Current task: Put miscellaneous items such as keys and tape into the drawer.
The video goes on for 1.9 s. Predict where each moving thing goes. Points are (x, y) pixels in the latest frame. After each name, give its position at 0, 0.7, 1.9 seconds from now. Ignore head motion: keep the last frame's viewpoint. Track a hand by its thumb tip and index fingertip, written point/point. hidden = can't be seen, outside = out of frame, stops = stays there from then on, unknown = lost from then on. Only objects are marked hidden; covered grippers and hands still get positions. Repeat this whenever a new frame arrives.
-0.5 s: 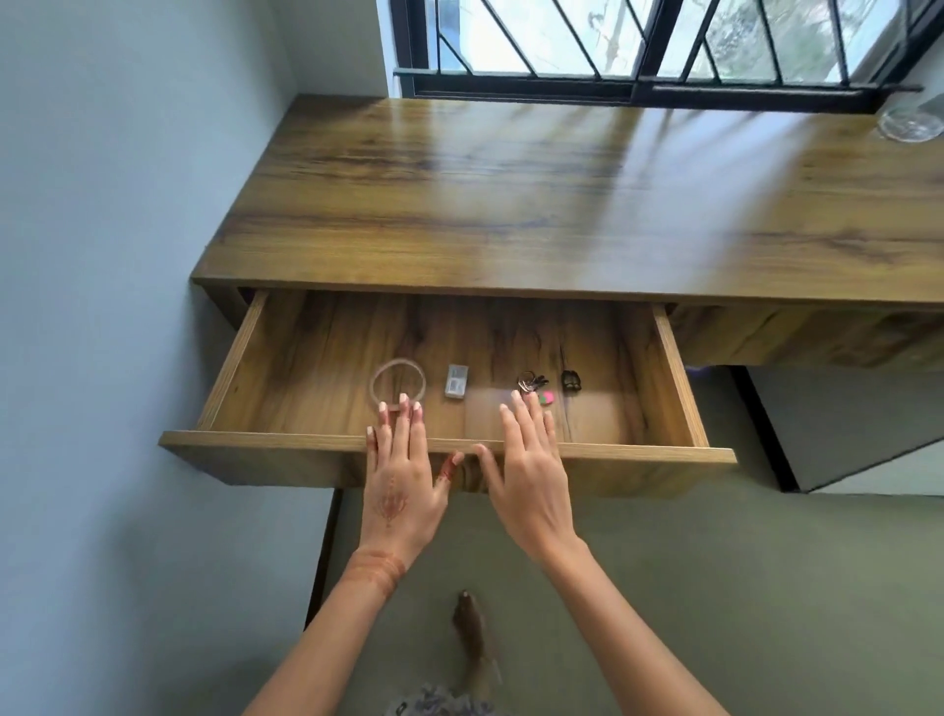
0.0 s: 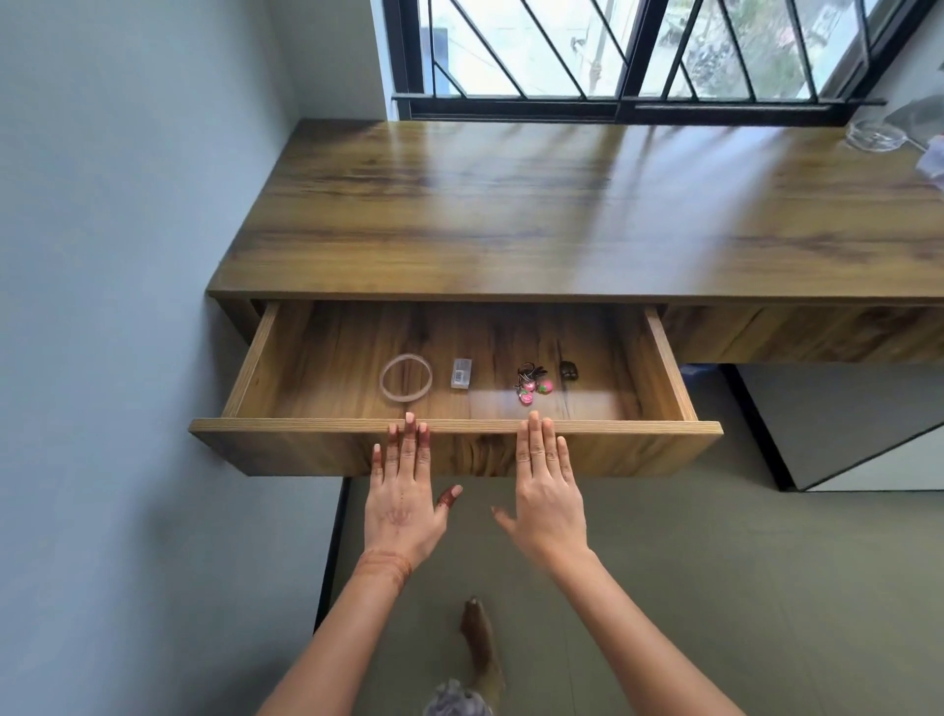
wooden desk drawer: (456, 402) (457, 337) (468, 320)
left hand: (455, 474)/(412, 426) (463, 375)/(425, 322) (411, 321)/(422, 256)
right hand: (490, 528)/(530, 424) (486, 401)/(519, 319) (508, 303)/(534, 267)

